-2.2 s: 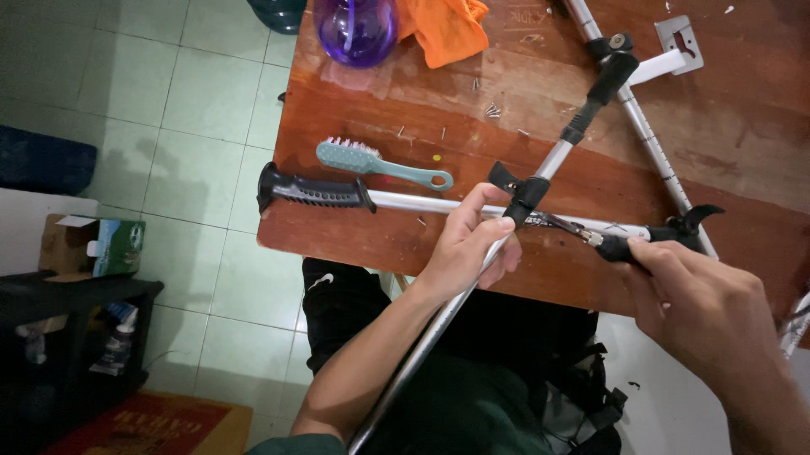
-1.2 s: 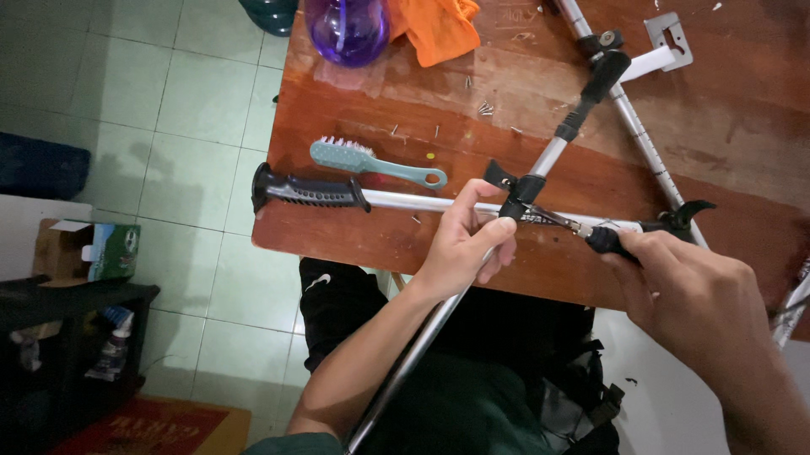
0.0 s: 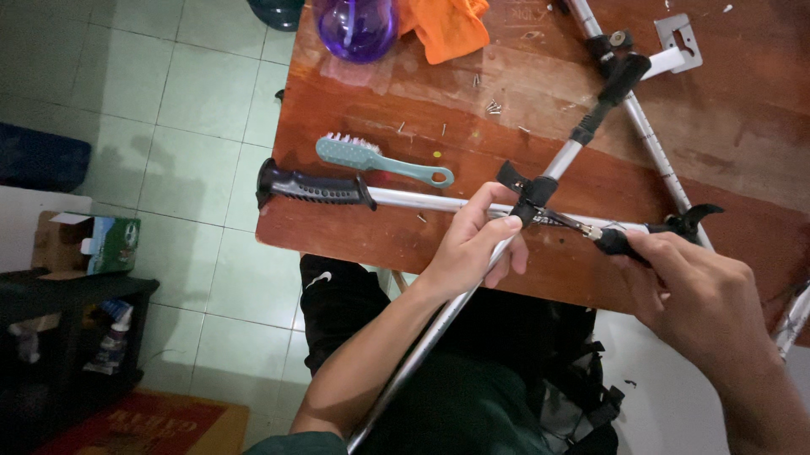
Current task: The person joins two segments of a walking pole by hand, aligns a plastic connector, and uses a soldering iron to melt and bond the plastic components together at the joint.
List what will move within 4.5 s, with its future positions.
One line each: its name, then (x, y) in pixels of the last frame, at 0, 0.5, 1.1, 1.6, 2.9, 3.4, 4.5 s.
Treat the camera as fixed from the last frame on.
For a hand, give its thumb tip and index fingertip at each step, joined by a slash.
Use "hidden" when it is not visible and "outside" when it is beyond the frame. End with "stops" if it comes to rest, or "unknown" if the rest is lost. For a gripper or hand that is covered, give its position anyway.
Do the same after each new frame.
silver walking pole section with black clamp: (453, 303) (453, 302) (454, 303) (452, 304) (258, 278) (252, 265) (294, 238)
soldering iron with black grip: (613, 240) (630, 242) (628, 246) (662, 232) (602, 265) (583, 254) (574, 252)
left hand: (516, 219)/(520, 207) (516, 218)/(516, 203) (513, 219)/(514, 202) (515, 219)/(519, 200) (485, 256)/(493, 262) (480, 244)/(489, 245) (475, 241)/(450, 263)
right hand: (625, 258)/(628, 239) (646, 261)/(647, 238) (639, 257)/(651, 242) (677, 249)/(679, 221) (618, 277)/(619, 255) (599, 273)/(599, 247) (588, 266)/(588, 242)

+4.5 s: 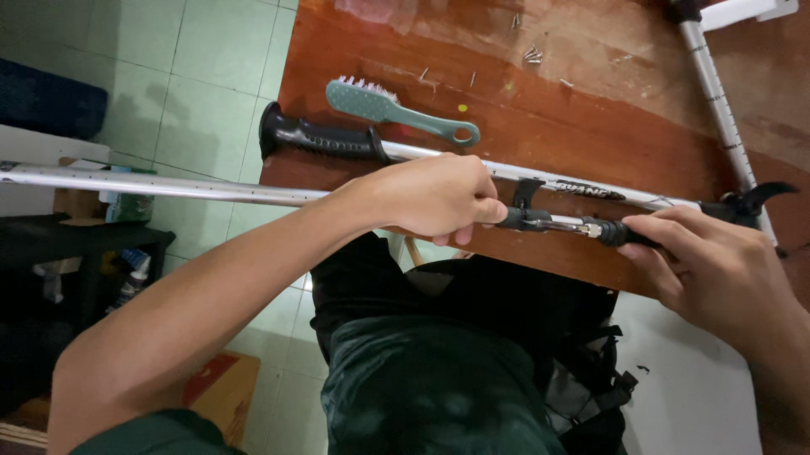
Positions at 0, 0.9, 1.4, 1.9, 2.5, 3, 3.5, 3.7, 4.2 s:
soldering iron with black grip: (613, 233) (617, 234) (618, 236) (625, 237) (623, 237) (635, 239) stops
left hand: (501, 213)/(470, 236) (497, 213)/(473, 243) (497, 215)/(461, 241) (496, 215)/(460, 238) (497, 216)/(455, 229) (497, 214)/(456, 234) (498, 217)/(458, 231) (496, 215)/(453, 224) (499, 216)/(457, 232)
right hand: (627, 249)/(631, 222) (634, 242)/(635, 225) (638, 246)/(636, 226) (643, 244)/(641, 229) (642, 249)/(641, 234) (650, 255)/(659, 230) (658, 257)/(657, 231) (654, 259)/(659, 231) (653, 262)/(655, 237)

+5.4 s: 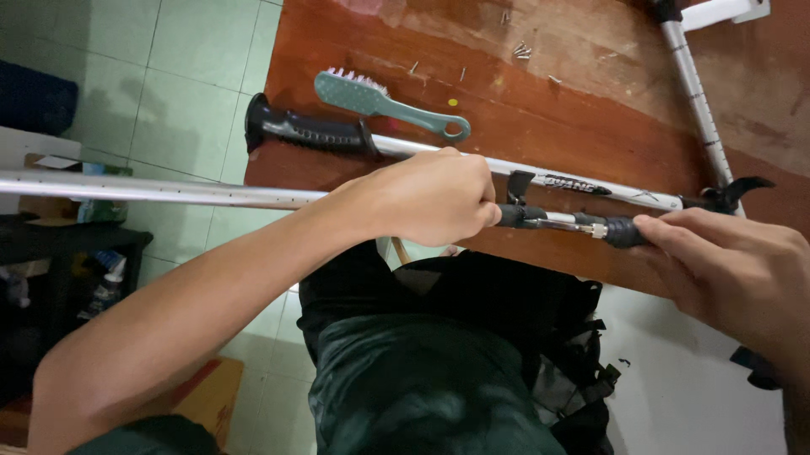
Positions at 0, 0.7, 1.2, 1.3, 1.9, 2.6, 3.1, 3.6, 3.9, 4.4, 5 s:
left hand: (490, 210)/(446, 223) (490, 208)/(447, 219) (491, 208)/(453, 229) (493, 211)/(459, 231) (491, 207)/(449, 226) (491, 209)/(451, 232) (495, 208)/(454, 233) (493, 210)/(457, 235) (491, 207)/(454, 235) (494, 208)/(452, 230) (491, 211)/(459, 238)

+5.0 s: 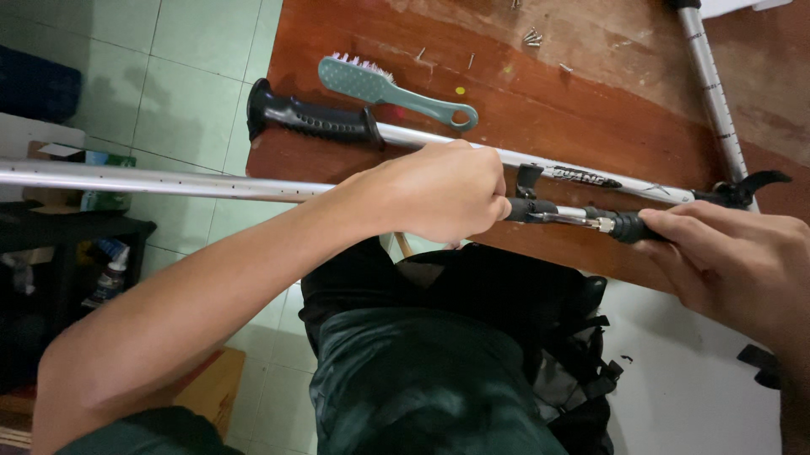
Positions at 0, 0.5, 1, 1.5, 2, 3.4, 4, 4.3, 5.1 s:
silver walking pole section with black clamp: (301, 192) (299, 194) (298, 197) (300, 196) (301, 196) (301, 208) (299, 213) (302, 214) (309, 204)
soldering iron with black grip: (628, 227) (626, 228) (627, 226) (627, 228) (627, 229) (629, 235) (631, 243) (641, 241) (631, 224)
right hand: (642, 240)/(647, 219) (640, 239)/(641, 217) (639, 245)/(647, 217) (642, 248)/(648, 219) (647, 251)/(651, 223) (645, 251)/(649, 226) (644, 269)/(659, 229) (674, 256)/(657, 225) (652, 236)/(644, 204)

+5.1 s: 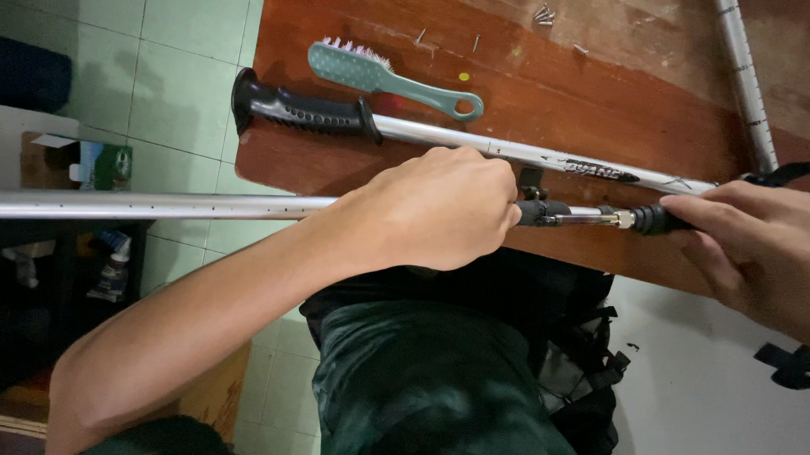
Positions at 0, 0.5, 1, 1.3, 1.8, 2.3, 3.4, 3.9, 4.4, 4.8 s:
silver walking pole section with black clamp: (301, 206) (302, 205) (300, 204) (305, 203) (302, 208) (300, 208) (300, 206) (299, 207) (281, 200) (252, 199)
soldering iron with black grip: (651, 220) (654, 212) (677, 230) (669, 235) (649, 235) (651, 231) (646, 233) (639, 229) (620, 222) (606, 204)
left hand: (508, 207)/(475, 227) (515, 209)/(477, 230) (509, 206)/(470, 234) (510, 203)/(469, 236) (511, 205)/(473, 240) (513, 205)/(472, 238) (510, 204)/(469, 235) (507, 204)/(465, 230) (458, 198)/(462, 212) (427, 201)/(475, 175)
right hand: (674, 233)/(666, 199) (676, 221)/(671, 192) (704, 256)/(700, 249) (695, 252)/(695, 223) (680, 247)/(673, 223) (684, 246)/(678, 218) (682, 243)/(667, 220) (660, 255)/(653, 214) (638, 236)/(635, 206) (623, 217)/(624, 189)

